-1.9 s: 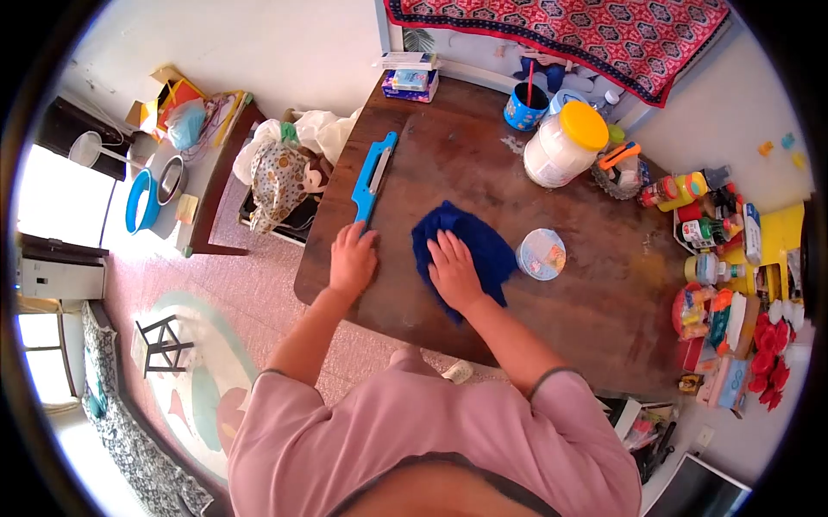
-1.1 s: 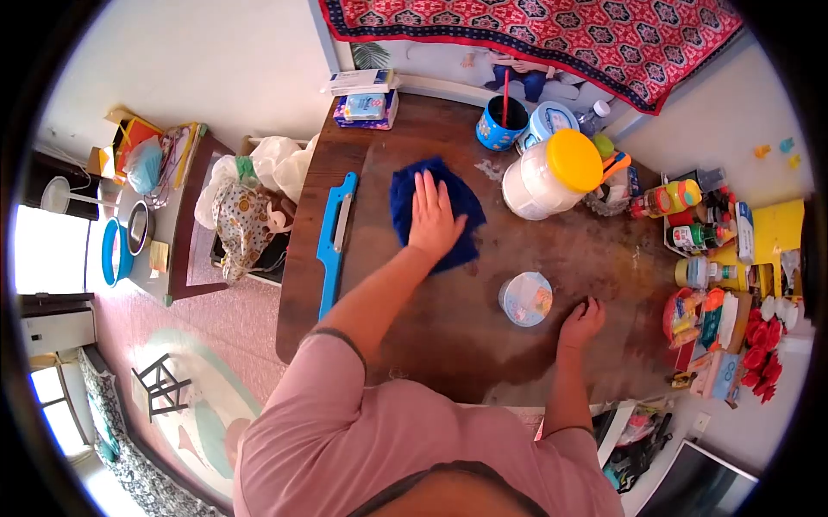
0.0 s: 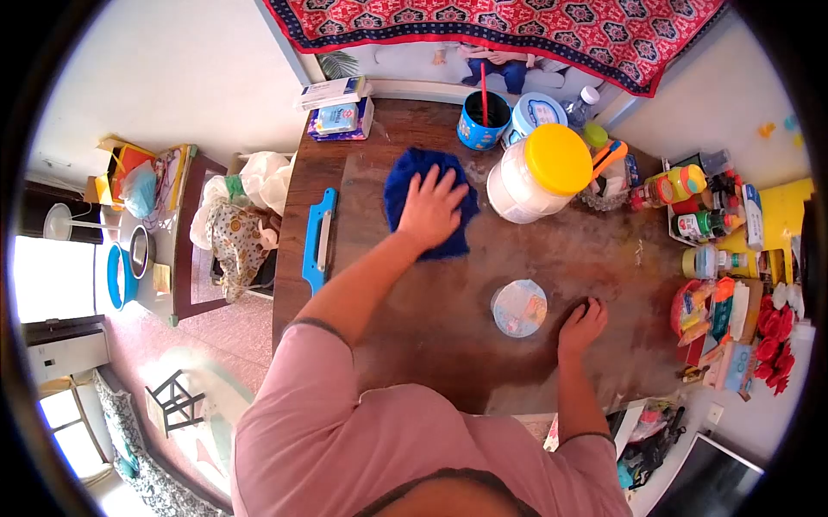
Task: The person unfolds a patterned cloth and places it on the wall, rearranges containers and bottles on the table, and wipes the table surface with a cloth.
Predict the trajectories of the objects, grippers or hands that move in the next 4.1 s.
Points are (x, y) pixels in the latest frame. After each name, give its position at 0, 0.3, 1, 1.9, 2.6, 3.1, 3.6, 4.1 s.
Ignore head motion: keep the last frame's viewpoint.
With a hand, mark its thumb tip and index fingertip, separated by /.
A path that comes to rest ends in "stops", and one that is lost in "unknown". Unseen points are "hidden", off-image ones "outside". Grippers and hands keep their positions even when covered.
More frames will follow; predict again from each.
dark blue cloth: (430, 203) (432, 312) (429, 330) (429, 330) (429, 330) (429, 330) (432, 326) (426, 147)
blue cup with a red stick: (483, 121) (483, 121) (483, 121) (486, 123) (472, 134) (362, 177) (352, 176) (352, 176)
left hand: (456, 213)/(463, 186) (453, 342)/(470, 315) (388, 136)/(387, 128) (497, 122)/(493, 107) (465, 162)/(462, 150) (363, 209)/(356, 200) (452, 355)/(460, 320) (438, 138)/(417, 117)

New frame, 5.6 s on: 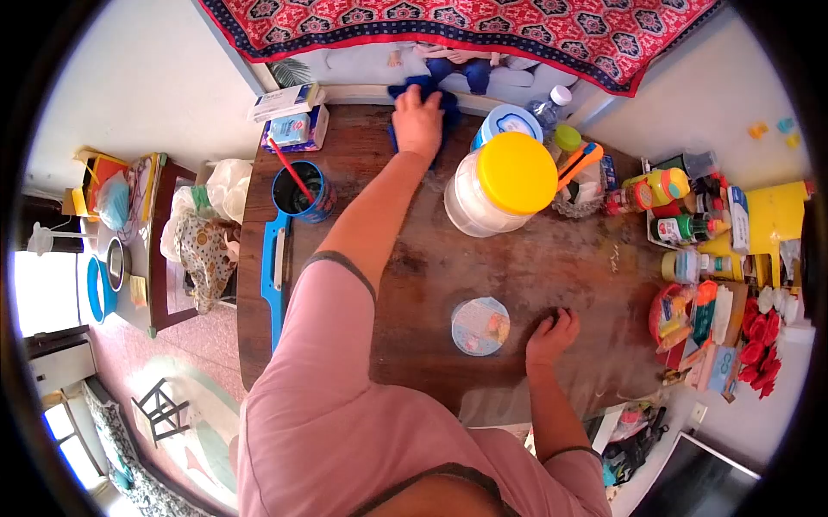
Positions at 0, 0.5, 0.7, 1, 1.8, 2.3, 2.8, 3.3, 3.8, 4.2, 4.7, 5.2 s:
dark blue cloth: (424, 119) (378, 118) (411, 121) (397, 126) (415, 282) (416, 294) stops
large white jar with yellow lid: (501, 185) (501, 185) (501, 185) (501, 185) (501, 185) (501, 185) (476, 168) (396, 105) (359, 85) (374, 89) (366, 89) (366, 89)
light blue and white tin: (508, 125) (508, 125) (508, 125) (508, 125) (508, 125) (508, 125) (508, 125) (508, 125) (508, 125) (508, 125) (508, 125) (507, 142)
left hand: (439, 112)/(437, 95) (384, 104)/(375, 91) (423, 116)/(422, 101) (401, 113)/(398, 103) (414, 293)/(420, 272) (534, 265)/(539, 229) (504, 252)/(499, 206) (442, 178)/(426, 139) (409, 157)/(378, 120) (423, 155)/(406, 130) (442, 154)/(426, 132) (548, 205)/(534, 159)

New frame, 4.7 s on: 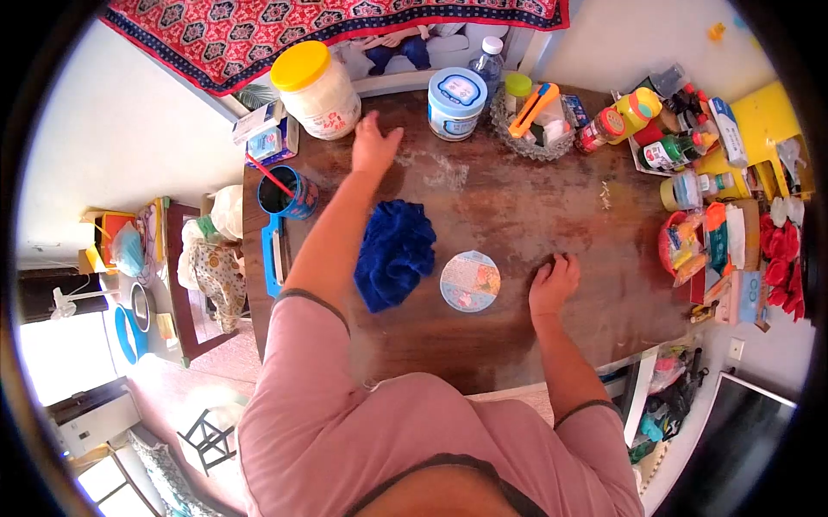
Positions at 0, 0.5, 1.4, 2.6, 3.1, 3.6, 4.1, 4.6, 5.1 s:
dark blue cloth: (395, 253) (395, 253) (395, 257) (444, 124) (461, 148) (553, 243) stops
light blue and white tin: (457, 103) (455, 102) (388, 90) stops
clear blue bottle with white cap: (486, 65) (486, 65) (486, 65) (486, 65) (486, 65) (486, 65) (491, 61) (429, 107) (410, 131)
left hand: (400, 130)/(382, 115) (514, 152)/(490, 113) (410, 283)/(415, 258) (454, 121)/(445, 94) (478, 155)/(471, 126) (572, 249)/(573, 221) (507, 72)/(461, 32) (445, 103)/(400, 68) (504, 149)/(485, 117)
right hand: (548, 265)/(557, 256) (548, 265)/(557, 256) (548, 266)/(557, 256) (591, 268)/(602, 249) stops

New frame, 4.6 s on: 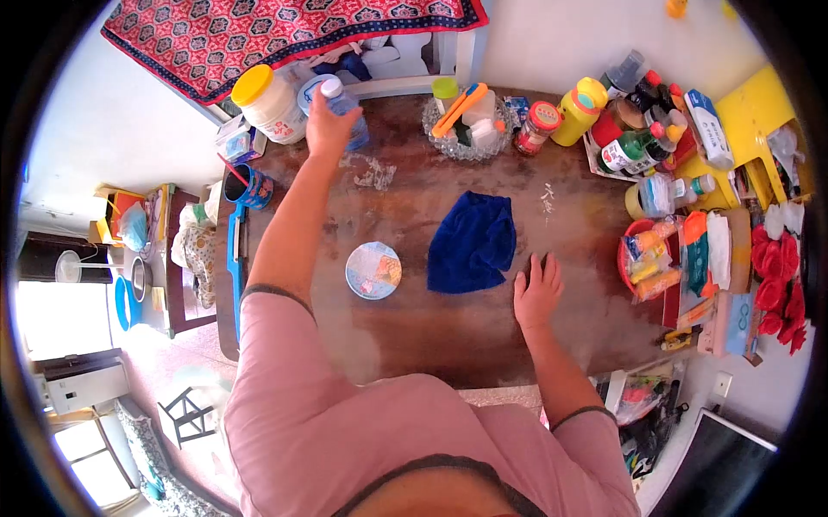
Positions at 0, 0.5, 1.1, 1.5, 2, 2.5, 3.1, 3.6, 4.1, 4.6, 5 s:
dark blue cloth: (472, 243) (472, 243) (446, 220) (396, 149) (399, 118) (418, 170) (501, 237) stops
clear blue bottle with white cap: (344, 114) (326, 135) (326, 135) (326, 135) (326, 135) (326, 135) (326, 135) (330, 131) (364, 93) (364, 83) (366, 84)
left hand: (360, 109)/(323, 82) (386, 144)/(364, 116) (436, 244)/(462, 221) (392, 156)/(408, 126) (402, 121)/(420, 101) (438, 182)/(433, 157) (436, 198)/(436, 177) (354, 146)/(317, 141) (381, 109)/(347, 104) (382, 98)/(355, 99) (347, 160)/(337, 153)

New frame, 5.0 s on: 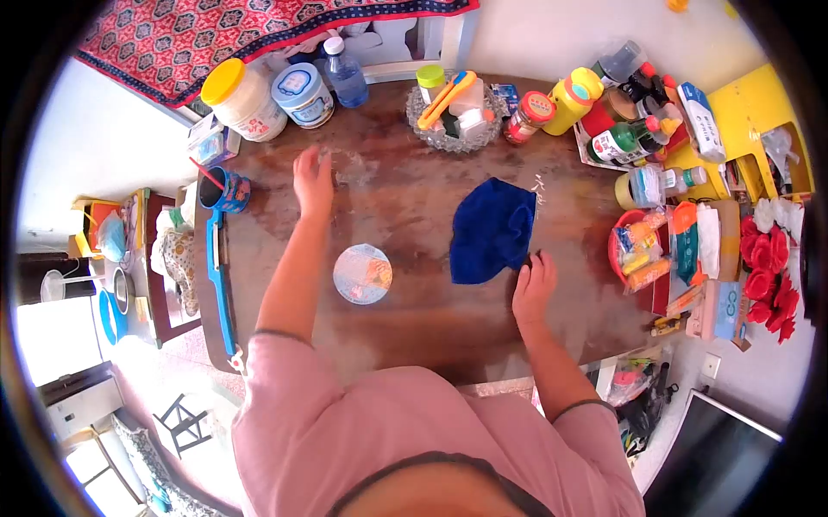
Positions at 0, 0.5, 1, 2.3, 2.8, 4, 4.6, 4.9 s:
glass bowl holding small items: (454, 114) (454, 114) (452, 112) (350, 167) stops
small sauce jar with red lid: (528, 118) (528, 118) (528, 118) (528, 118) (526, 115) (376, 90) stops
small blue packet: (505, 98) (505, 98) (505, 98) (505, 98) (505, 98) (504, 101) (421, 191) (422, 258)
left hand: (327, 157)/(316, 150) (325, 257)/(309, 244) stops
right hand: (524, 268)/(533, 255) (538, 245)/(545, 232) (489, 119)/(487, 126) (417, 165)/(430, 162) (512, 120)/(545, 109) (453, 93)/(463, 73) (434, 206)/(436, 179) (469, 238)/(480, 201)

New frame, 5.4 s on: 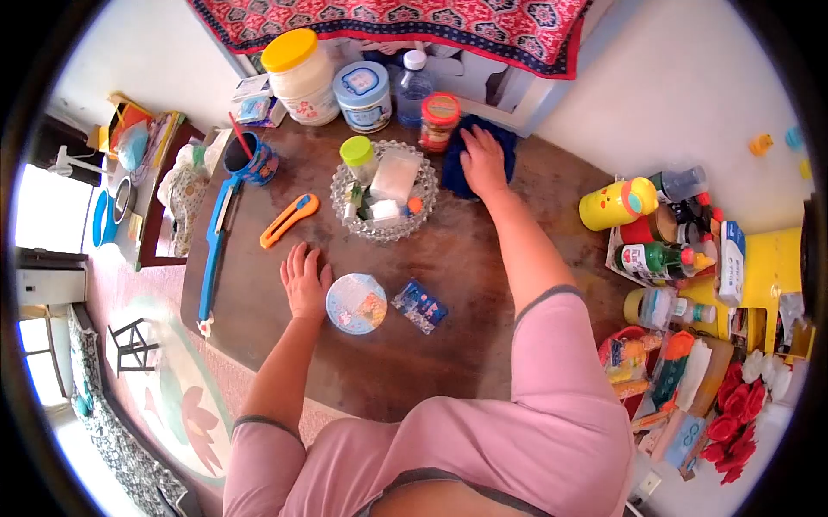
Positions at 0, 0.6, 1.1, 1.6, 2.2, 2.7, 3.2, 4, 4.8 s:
dark blue cloth: (480, 156) (559, 171) (504, 184) (482, 177) (541, 173) (543, 184) (539, 199) (536, 206) (534, 224)
right hand: (464, 155)/(466, 131) (550, 163)/(558, 151) (475, 183)/(492, 162) (453, 177)/(462, 151) (522, 169)/(534, 150) (523, 183)/(533, 164) (519, 200)/(530, 181) (516, 209)/(528, 190) (511, 226)/(523, 207)

